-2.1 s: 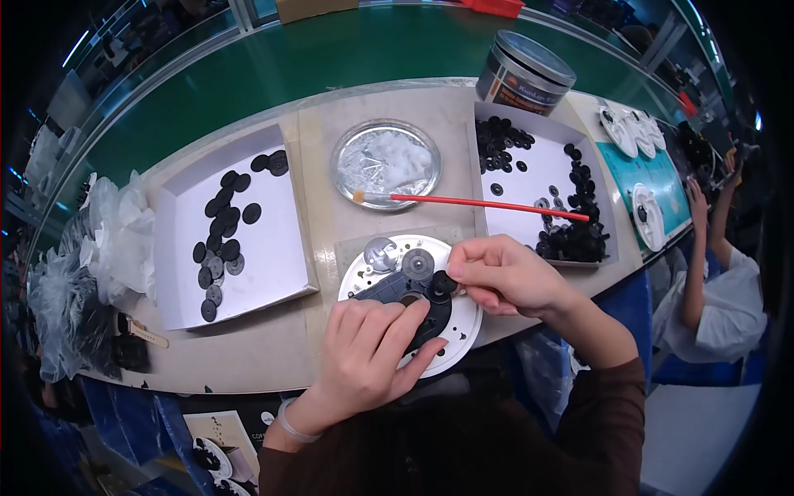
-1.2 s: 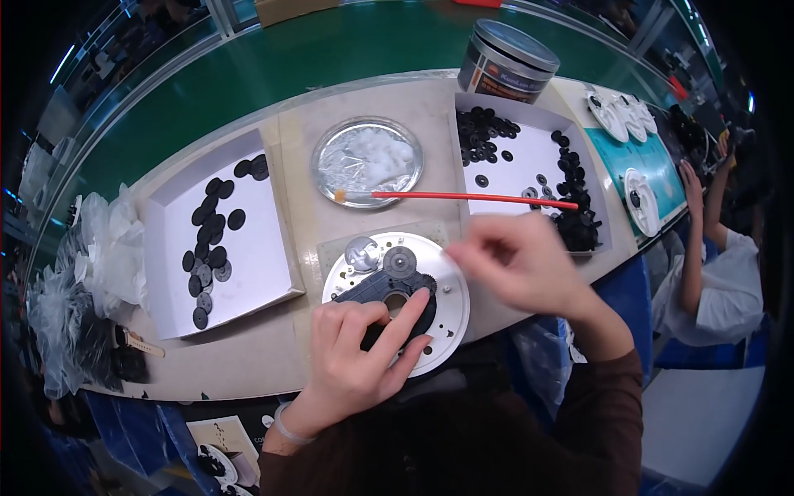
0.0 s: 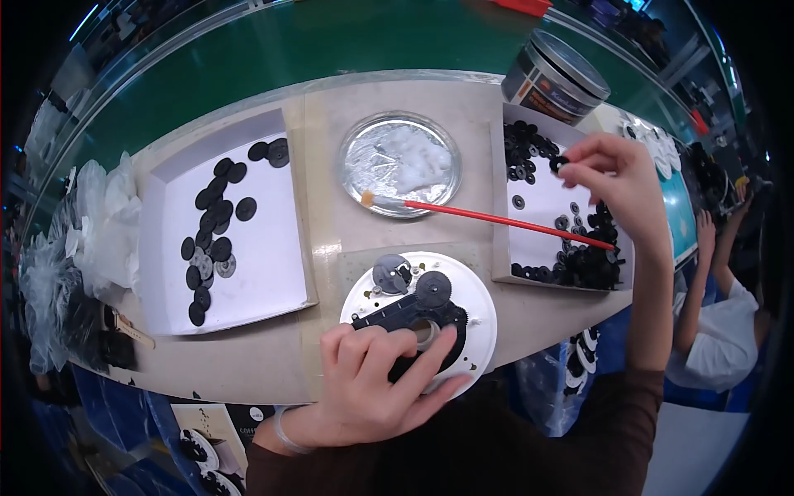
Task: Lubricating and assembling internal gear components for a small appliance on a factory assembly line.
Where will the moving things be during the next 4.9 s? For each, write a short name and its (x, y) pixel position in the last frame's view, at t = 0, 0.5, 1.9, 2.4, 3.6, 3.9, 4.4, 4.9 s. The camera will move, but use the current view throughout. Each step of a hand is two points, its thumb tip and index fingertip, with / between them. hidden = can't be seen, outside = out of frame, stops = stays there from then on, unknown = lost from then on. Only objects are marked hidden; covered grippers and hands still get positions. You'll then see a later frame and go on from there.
red-handled brush: (491, 218) (491, 218) (491, 218) (491, 218) (491, 218) (491, 218) (489, 218) (510, 138)
small black gear: (560, 165) (531, 275) (609, 440) hidden (456, 302) (454, 300) hidden hidden
left hand: (447, 373)/(445, 332) (222, 303)/(269, 247) outside/(697, 440) (551, 469)/(620, 427) (443, 367)/(447, 335) (445, 364)/(447, 332) (442, 360)/(443, 326) (442, 362)/(442, 324)
right hand: (570, 174)/(570, 162) (548, 259)/(550, 252) (605, 372)/(585, 375) (698, 337)/(690, 334) (456, 300)/(470, 307) (452, 306)/(482, 313) (580, 263)/(585, 228) (452, 168)/(444, 159)

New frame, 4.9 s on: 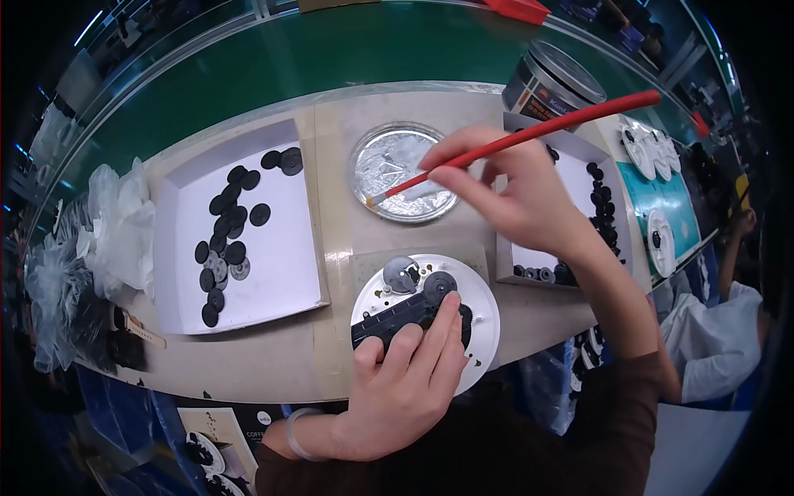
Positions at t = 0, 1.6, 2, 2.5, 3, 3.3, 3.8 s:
red-handled brush: (502, 144) (565, 226) (593, 345) (593, 314) (602, 294) (592, 266) (585, 239)
left hand: (447, 361)/(445, 323) (441, 361)/(439, 327) (440, 364)/(435, 334) (434, 368)/(433, 332) (440, 364)/(426, 338) stops
right hand: (449, 175)/(442, 166) (591, 199)/(578, 201) (553, 360)/(570, 340) (554, 324)/(559, 316) (593, 308)/(593, 300) (592, 267)/(584, 267) (596, 233)/(583, 238)

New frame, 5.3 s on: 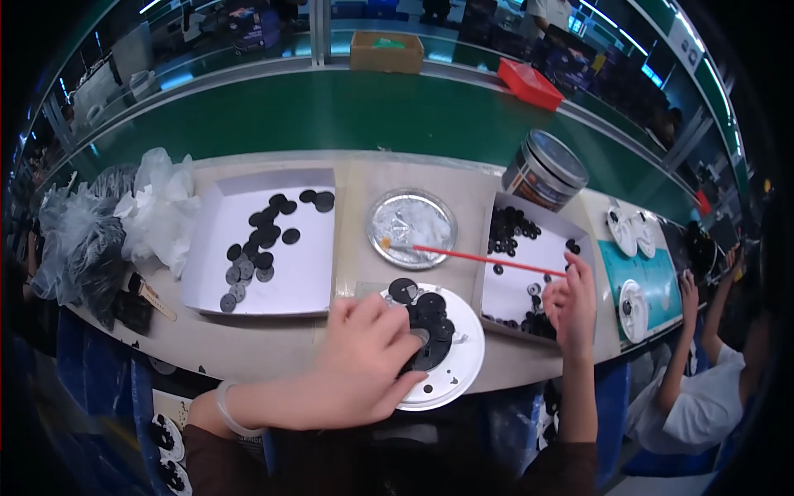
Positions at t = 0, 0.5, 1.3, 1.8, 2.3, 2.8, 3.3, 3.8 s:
white round plate with black housing: (424, 345) (374, 136) (285, 124) stops
white round plate with black housing: hidden hidden hidden outside outside outside (162, 430) (359, 395)
left hand: (411, 371)/(408, 342) (371, 143)/(366, 132) (448, 274)/(532, 148) outside/(514, 445) (207, 419)/(187, 401) outside (152, 437)/(150, 423) (313, 346)/(336, 327)
right hand: (572, 265)/(563, 253) (596, 354)/(624, 331) (442, 411)/(462, 313) (351, 330)/(323, 293) (453, 402)/(430, 361) (473, 367)/(455, 336) (491, 386)/(475, 352) (470, 337)/(455, 294)

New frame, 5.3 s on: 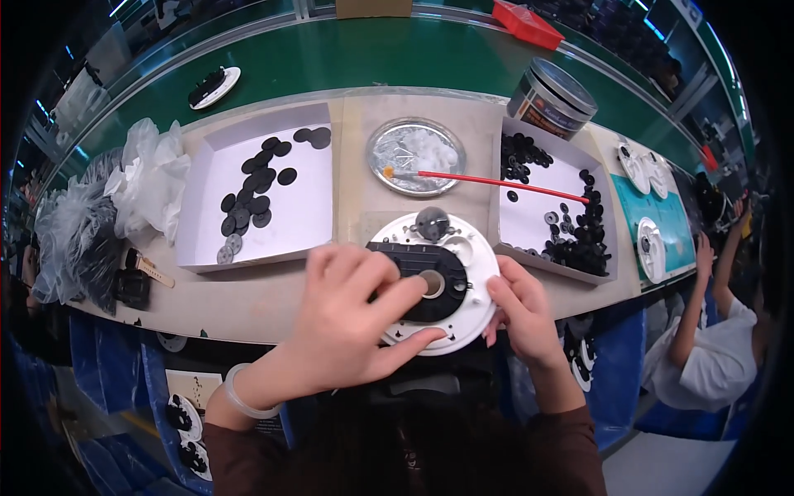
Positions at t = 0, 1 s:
left hand: (426, 327)/(413, 290) (441, 314)/(424, 292)
right hand: (492, 278)/(473, 266) (474, 258)/(457, 222)

